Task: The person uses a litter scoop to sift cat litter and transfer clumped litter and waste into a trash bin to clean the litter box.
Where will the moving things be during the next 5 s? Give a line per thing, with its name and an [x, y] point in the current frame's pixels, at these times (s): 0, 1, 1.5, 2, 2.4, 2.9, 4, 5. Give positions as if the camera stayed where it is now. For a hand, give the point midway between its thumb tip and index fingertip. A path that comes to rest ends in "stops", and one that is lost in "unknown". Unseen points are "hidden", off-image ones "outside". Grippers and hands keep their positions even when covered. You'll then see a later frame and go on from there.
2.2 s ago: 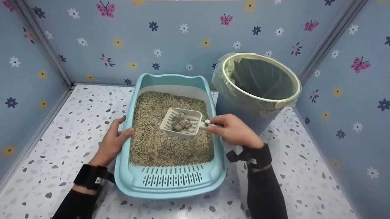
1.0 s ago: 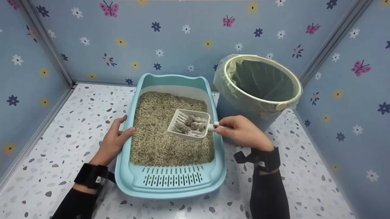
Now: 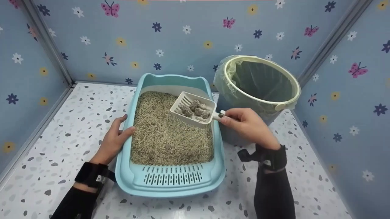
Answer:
beige slotted litter scoop: [198, 111] [258, 75] [260, 76] [260, 79] [260, 73] [260, 65] [178, 115] [173, 133]
gray litter clumps: [195, 111] [257, 74] [258, 79] [257, 84] hidden hidden hidden hidden
right hand: [219, 120] [272, 85] [273, 85] [275, 87] [279, 88] [276, 80] [199, 117] [191, 134]

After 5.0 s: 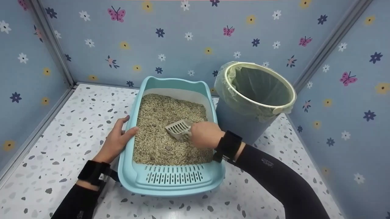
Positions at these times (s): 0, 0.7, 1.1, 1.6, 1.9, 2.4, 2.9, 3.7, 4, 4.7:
light blue litter box: [173, 135] [173, 135] [173, 135] [173, 135] [166, 134] [164, 134] [160, 134] [156, 134] stops
left hand: [129, 118] [129, 118] [126, 120] [130, 131] [126, 127] [115, 131] [111, 127] [99, 128] [97, 125] [87, 136]
right hand: [191, 136] [210, 119] [219, 130] [214, 130] [210, 134] [206, 126] [204, 132] [203, 126] [203, 128] [208, 120]

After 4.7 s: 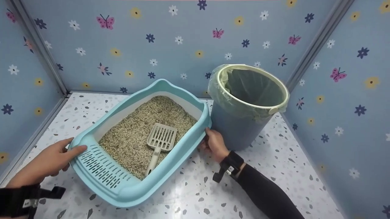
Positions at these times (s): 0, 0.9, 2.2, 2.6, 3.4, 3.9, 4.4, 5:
light blue litter box: [146, 139] [146, 138] [149, 135] [150, 134] [149, 132] [151, 133] stops
left hand: [78, 135] [79, 133] [86, 140] [88, 133] [80, 128] [79, 136] [82, 138] [85, 136]
right hand: [201, 129] [206, 132] [212, 138] [212, 141] [209, 145] [209, 135] [210, 136] [209, 138]

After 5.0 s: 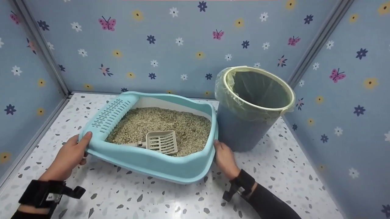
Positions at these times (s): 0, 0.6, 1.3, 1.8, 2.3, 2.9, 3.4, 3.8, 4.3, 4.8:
light blue litter box: [154, 134] [154, 135] [158, 135] [162, 135] [162, 135] [165, 135] [169, 135] stops
left hand: [87, 134] [96, 138] [107, 132] [110, 123] [118, 130] [122, 128] [126, 124] [124, 129] [126, 126] [128, 123]
right hand: [210, 140] [211, 134] [217, 137] [217, 145] [217, 135] [216, 139] [215, 146] [211, 138] [211, 139] [211, 145]

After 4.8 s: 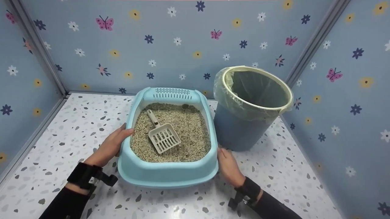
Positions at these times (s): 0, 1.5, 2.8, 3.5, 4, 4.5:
beige slotted litter scoop: [162, 134] [162, 134] [163, 136] [164, 118] [164, 103] [163, 108]
right hand: [210, 147] [178, 128] [159, 126] [176, 109] [178, 104] [175, 106]

